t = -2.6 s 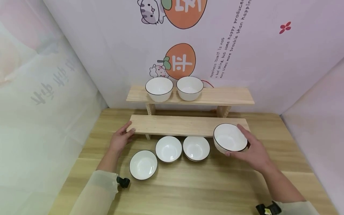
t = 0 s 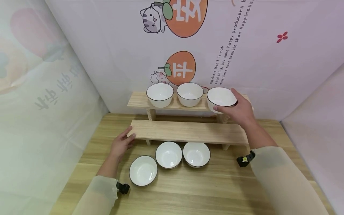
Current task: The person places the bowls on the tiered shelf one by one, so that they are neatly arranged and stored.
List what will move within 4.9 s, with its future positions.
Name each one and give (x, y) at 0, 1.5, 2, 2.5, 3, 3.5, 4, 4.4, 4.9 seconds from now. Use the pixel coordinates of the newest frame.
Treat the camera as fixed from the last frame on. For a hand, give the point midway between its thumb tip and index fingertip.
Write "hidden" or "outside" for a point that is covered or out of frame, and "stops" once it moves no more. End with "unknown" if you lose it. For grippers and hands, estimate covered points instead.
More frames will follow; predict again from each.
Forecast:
left hand: (137, 130) (137, 129) (137, 129) (137, 129) (137, 129) (137, 129) (137, 129) (137, 129) (130, 135)
right hand: (228, 97) (233, 96) (236, 106) (237, 118) (241, 126) (243, 130) stops

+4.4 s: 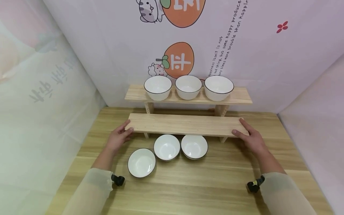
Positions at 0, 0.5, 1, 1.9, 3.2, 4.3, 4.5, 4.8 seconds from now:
white bowl with black rim: (142, 163) (142, 163) (142, 163) (141, 163) (140, 153) (154, 140) (158, 139) (165, 137)
left hand: (135, 124) (128, 130) (134, 145) (143, 164) (142, 154) (156, 141) (160, 138) (167, 136)

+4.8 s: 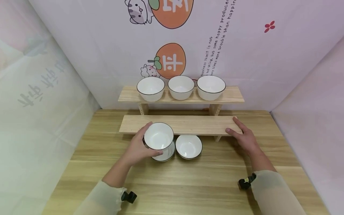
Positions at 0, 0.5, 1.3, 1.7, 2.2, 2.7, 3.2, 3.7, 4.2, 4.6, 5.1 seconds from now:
white bowl with black rim: (159, 137) (170, 133) (187, 129) (193, 127) (201, 125) (208, 121) stops
left hand: (160, 137) (172, 132) (189, 128) (195, 125) (202, 123) (209, 119) (211, 117) (208, 117) (204, 118) (201, 118) (197, 121)

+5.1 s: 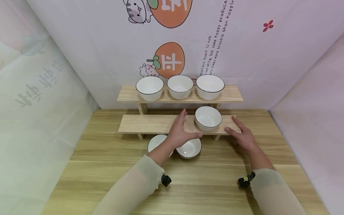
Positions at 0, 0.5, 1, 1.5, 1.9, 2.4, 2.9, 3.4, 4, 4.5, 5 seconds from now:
left hand: (196, 120) (190, 123) (183, 126) (175, 130) (170, 135) (164, 139) (162, 144) (162, 147) stops

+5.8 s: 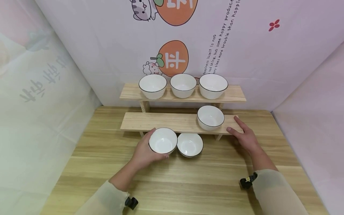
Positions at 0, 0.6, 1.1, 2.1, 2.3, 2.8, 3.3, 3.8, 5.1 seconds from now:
white bowl with black rim: (163, 142) (165, 135) (171, 130) (179, 123) (181, 121) (182, 119) stops
left hand: (165, 142) (167, 135) (173, 130) unknown

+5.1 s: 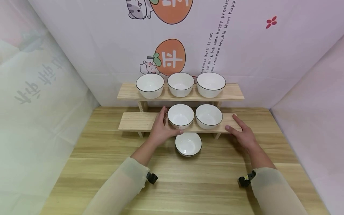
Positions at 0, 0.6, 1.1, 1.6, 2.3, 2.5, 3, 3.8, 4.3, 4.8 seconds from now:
left hand: (177, 118) (175, 123) (176, 129) (175, 134) (178, 140) (181, 142) (184, 145) (191, 145) (191, 145) (189, 147)

